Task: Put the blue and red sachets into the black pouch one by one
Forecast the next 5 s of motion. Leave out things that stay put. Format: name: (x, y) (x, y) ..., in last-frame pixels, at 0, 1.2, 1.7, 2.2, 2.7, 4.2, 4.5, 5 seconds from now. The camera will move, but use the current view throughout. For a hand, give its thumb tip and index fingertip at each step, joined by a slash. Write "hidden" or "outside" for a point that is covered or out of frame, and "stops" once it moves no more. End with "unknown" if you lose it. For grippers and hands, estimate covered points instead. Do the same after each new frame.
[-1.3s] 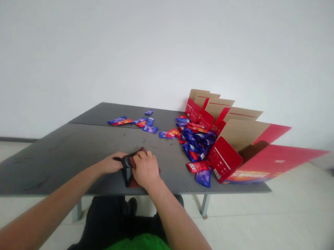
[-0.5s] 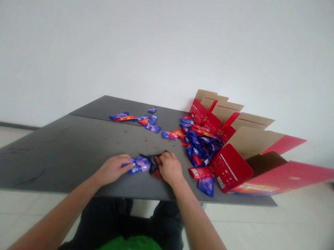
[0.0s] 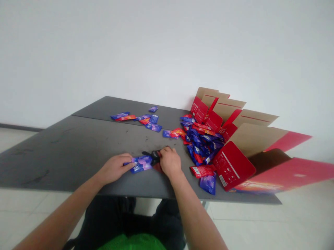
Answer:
black and maroon cloth pouch: (157, 158) (164, 162) (153, 158) (146, 159) (145, 160) (136, 156) (161, 155) (157, 154)
blue sachet: (140, 164) (142, 164) (139, 164) (138, 165) (137, 166) (129, 163) (144, 165) (143, 164)
right hand: (157, 153)/(158, 156) (168, 159)/(167, 160) (155, 155)/(156, 157) (149, 155)/(150, 157) (149, 155)/(150, 158) (145, 153)/(145, 153) (162, 151)/(163, 154) (158, 152)/(159, 154)

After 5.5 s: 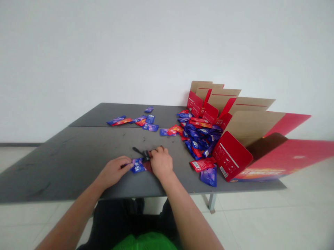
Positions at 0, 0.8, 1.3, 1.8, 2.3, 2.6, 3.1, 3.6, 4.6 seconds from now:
black and maroon cloth pouch: (147, 158) (148, 153) (157, 155) (153, 154) (145, 161) (146, 161) (145, 164) (141, 165) (132, 164)
blue sachet: (139, 165) (140, 166) (143, 166) (147, 162) (137, 169) (138, 170) (138, 172) (136, 172) hidden
right hand: (150, 154)/(152, 157) (152, 149)/(154, 151) (156, 150)/(159, 153) (155, 150)/(156, 153) (150, 159)/(149, 159) (151, 159)/(151, 159) (151, 158)/(153, 159) (145, 158)/(147, 160) (140, 158)/(141, 159)

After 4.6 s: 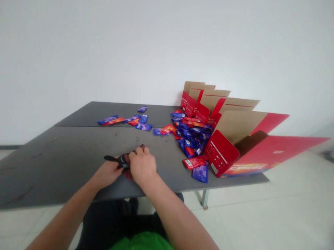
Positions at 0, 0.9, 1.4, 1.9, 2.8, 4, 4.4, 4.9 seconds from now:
black and maroon cloth pouch: (126, 162) (151, 150) (162, 157) (163, 171) (163, 171) (135, 163) (136, 157) (132, 165)
blue sachet: hidden (141, 164) (144, 163) (145, 163) (148, 158) (128, 166) (127, 165) (134, 167)
right hand: (134, 157)/(135, 157) (154, 149)/(155, 149) (170, 155)/(169, 154) (171, 168)/(169, 166) (170, 168)/(168, 166) (139, 160)/(140, 158) (144, 153)/(146, 153) (141, 157)/(142, 158)

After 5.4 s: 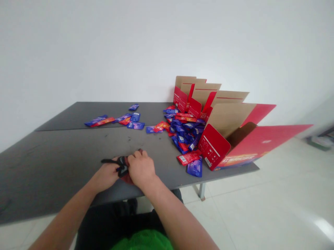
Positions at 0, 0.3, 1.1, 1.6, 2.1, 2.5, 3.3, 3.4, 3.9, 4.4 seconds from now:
black and maroon cloth pouch: (125, 167) (146, 153) (138, 161) (146, 154) (150, 153) (139, 161) (151, 154) (131, 164) (157, 173) (157, 172)
blue sachet: (134, 168) (138, 168) (131, 172) (136, 167) (138, 167) (132, 172) (138, 170) (121, 167) (135, 169) (144, 131)
left hand: (129, 168)/(129, 173) (131, 168)/(126, 175) (130, 168)/(128, 175) (131, 168)/(128, 175) (131, 168)/(127, 175) (131, 168)/(127, 175) (131, 168)/(127, 174) (130, 168)/(129, 173) (130, 166)/(125, 174) (140, 122)/(138, 127)
right hand: (133, 158)/(135, 159) (148, 147)/(150, 149) (143, 154)/(145, 155) (148, 150)/(150, 152) (152, 150)/(153, 152) (145, 156)/(144, 157) (153, 147)/(156, 150) (135, 156)/(138, 158) (161, 166)/(160, 166) (162, 167)/(160, 166)

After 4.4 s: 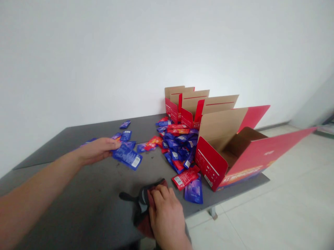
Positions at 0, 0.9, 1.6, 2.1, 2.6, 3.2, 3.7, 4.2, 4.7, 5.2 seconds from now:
black and maroon cloth pouch: (146, 206) (147, 199) (148, 198) (148, 198) (146, 206) (130, 215) (139, 210) (138, 200) (152, 192) (146, 187)
blue sachet: (127, 156) (151, 148) (153, 153) stops
blue sachet: (126, 146) (126, 146) (126, 146) (121, 150) (119, 169) (109, 221) (118, 205) (119, 205) (128, 203) (128, 203)
left hand: (121, 146)/(121, 151) (148, 142)/(147, 143) (125, 143)/(123, 142) (119, 152)/(120, 147) (119, 169)/(116, 165) (123, 202)/(120, 199) (109, 204)/(113, 205) (114, 207)/(112, 217) (115, 207)/(118, 211) (115, 208)/(118, 212)

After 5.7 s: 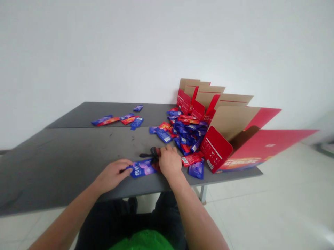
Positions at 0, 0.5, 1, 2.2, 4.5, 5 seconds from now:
black and maroon cloth pouch: (156, 157) (154, 158) (158, 156) (133, 166) (166, 174) (165, 174)
right hand: (156, 151)/(158, 154) (155, 151)/(157, 154) (157, 150)/(160, 153) (142, 159)/(144, 159) (173, 169)/(172, 170) (172, 170)/(172, 170)

